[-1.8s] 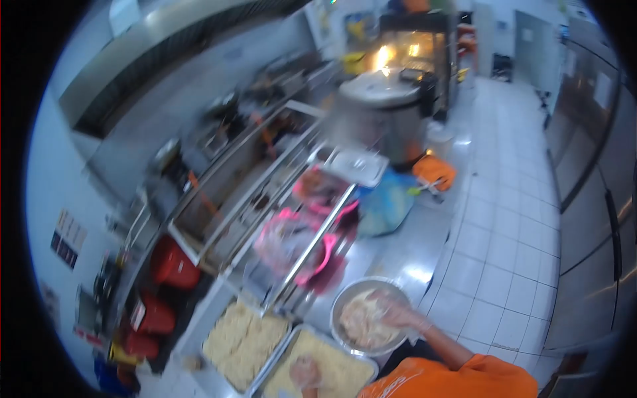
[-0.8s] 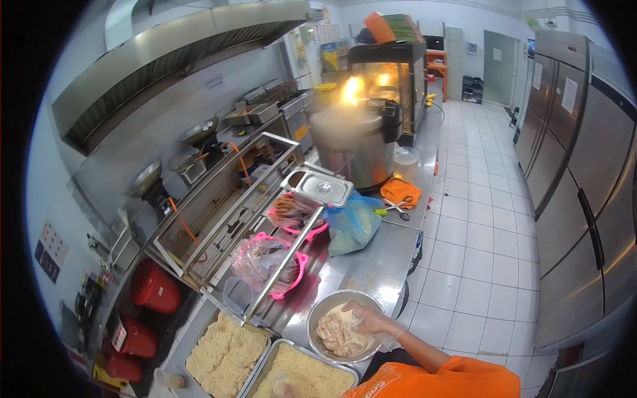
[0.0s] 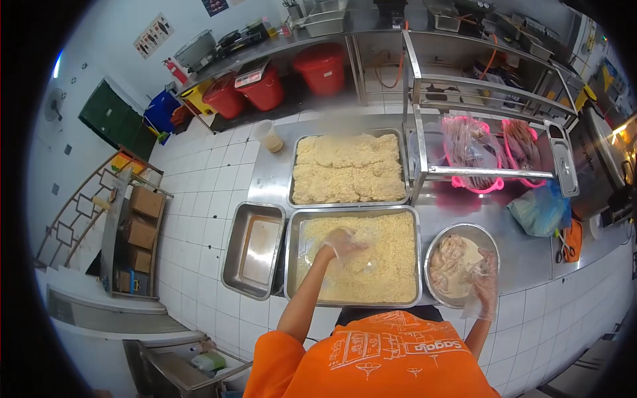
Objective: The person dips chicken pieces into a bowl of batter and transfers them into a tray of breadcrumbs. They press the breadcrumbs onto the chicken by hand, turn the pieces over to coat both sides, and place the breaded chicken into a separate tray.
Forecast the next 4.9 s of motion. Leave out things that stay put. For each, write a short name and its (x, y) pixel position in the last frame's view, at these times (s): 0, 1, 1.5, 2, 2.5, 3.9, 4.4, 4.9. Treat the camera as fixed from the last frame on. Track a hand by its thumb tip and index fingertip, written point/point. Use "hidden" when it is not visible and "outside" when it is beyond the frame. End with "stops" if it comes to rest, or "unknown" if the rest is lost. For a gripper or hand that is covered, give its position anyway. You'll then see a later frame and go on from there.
chicken fillet piece: (352, 253) (384, 150) (385, 153) (385, 164) hidden hidden hidden hidden
chicken fillet piece: hidden hidden (474, 271) (479, 270) (428, 265) hidden hidden hidden
left hand: (361, 242)/(354, 238) (387, 143)/(375, 140) (394, 130)/(379, 131) (394, 144)/(383, 130) (331, 250)/(321, 229) (382, 254)/(369, 240) (370, 276)/(364, 244) (380, 251)/(374, 236)
right hand: (472, 274)/(480, 251) (463, 279)/(475, 258) (472, 278)/(482, 261) (479, 272)/(490, 256) (423, 269)/(424, 250) (482, 273)/(494, 259) (483, 276)/(497, 262) (485, 271)/(495, 256)

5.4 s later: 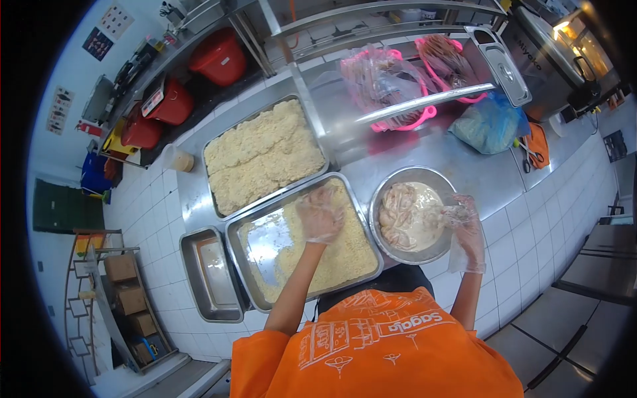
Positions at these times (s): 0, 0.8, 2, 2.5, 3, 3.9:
chicken fillet piece: hidden (323, 217) (352, 221) (307, 219) hidden hidden
left hand: (342, 208)/(330, 188) (333, 210)/(317, 210) (355, 233)/(345, 208) (325, 223)/(316, 203) (337, 219)/(328, 189) (325, 227)/(315, 201)
right hand: (444, 218)/(454, 196) (430, 223)/(427, 201) (424, 230)/(422, 205) (423, 231)/(418, 211) (423, 233)/(425, 211) (428, 237)/(425, 212)

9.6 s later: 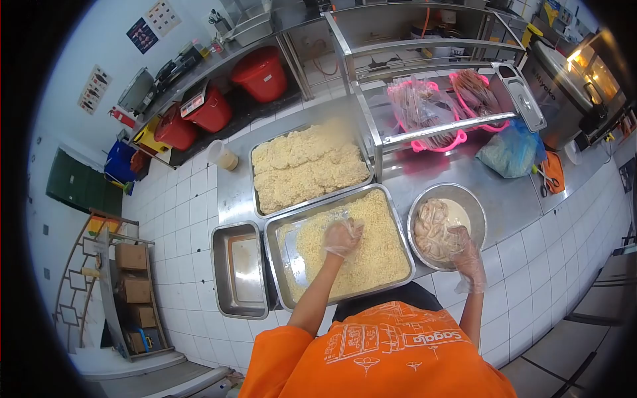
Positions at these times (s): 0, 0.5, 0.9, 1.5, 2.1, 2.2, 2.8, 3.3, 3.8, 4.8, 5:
chicken fillet piece: (347, 239) (338, 253) (328, 241) (267, 189) (275, 181) (275, 181) hidden hidden hidden hidden hidden
chicken fillet piece: hidden hidden (460, 236) (452, 242) (438, 244) (418, 246) (366, 250) (369, 246) hidden hidden hidden
left hand: (364, 228)/(352, 225) (348, 244)/(331, 232) (337, 246)/(325, 222) (270, 187)/(261, 177) (284, 173)/(268, 155) (285, 172)/(268, 153) (359, 278)/(336, 236) (351, 267)/(340, 249) (385, 247)/(369, 225) (381, 254)/(376, 231) (376, 250)/(375, 233)
right hand: (447, 251)/(452, 232) (452, 243)/(461, 224) (456, 240)/(465, 220) (443, 246)/(454, 227) (429, 245)/(431, 228) (409, 243)/(411, 228) (370, 231)/(369, 217) (393, 221)/(394, 197) (461, 236)/(471, 216) (463, 236)/(474, 214) (459, 239)/(469, 218)

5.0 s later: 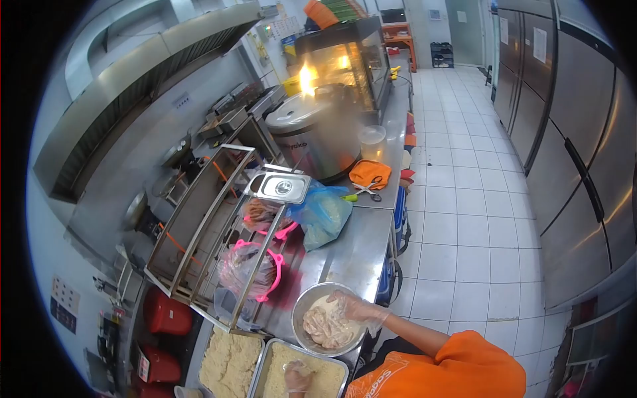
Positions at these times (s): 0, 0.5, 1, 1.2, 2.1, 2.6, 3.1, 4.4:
left hand: (316, 371)/(303, 365) (302, 362)/(284, 357) (300, 361)/(280, 353) (317, 360)/(304, 356) (303, 372)/(285, 359) (302, 368)/(288, 358) (291, 357)/(282, 353) (300, 371)/(293, 374)
right hand: (340, 317)/(328, 301) (336, 322)/(322, 308) (332, 328)/(319, 314) (329, 326)/(316, 312) (335, 325)/(320, 317) (338, 336)/(324, 326) (323, 333)/(312, 319) (322, 318)/(316, 302)

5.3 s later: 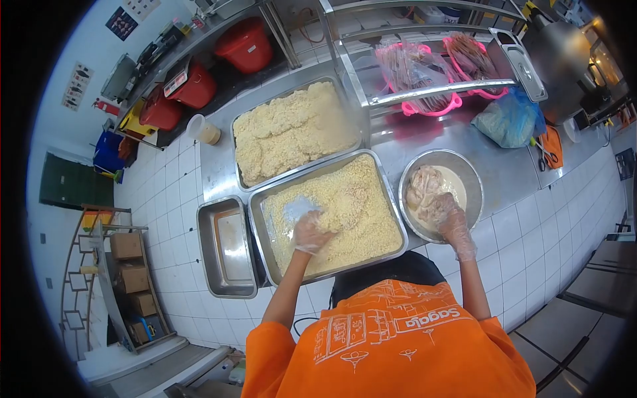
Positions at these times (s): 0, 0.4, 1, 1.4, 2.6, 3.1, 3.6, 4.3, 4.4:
chicken fillet piece: (344, 208) (342, 202) hidden hidden hidden hidden (345, 204) (336, 208) (332, 203)
left hand: (339, 233)/(323, 213) (348, 197)/(334, 185) (374, 202)/(360, 169) (378, 204)/(372, 168) (361, 198)/(346, 165) (373, 175)/(368, 145) (358, 189)/(340, 177) (339, 213)/(332, 197) (333, 211)/(325, 196)
right hand: (439, 216)/(441, 200) (439, 216)/(440, 199) (442, 216)/(442, 198) (439, 211)/(445, 192) (445, 211)/(452, 189) (444, 213)/(452, 194) (459, 209)/(468, 190) (451, 207)/(459, 183) (451, 207)/(458, 183)

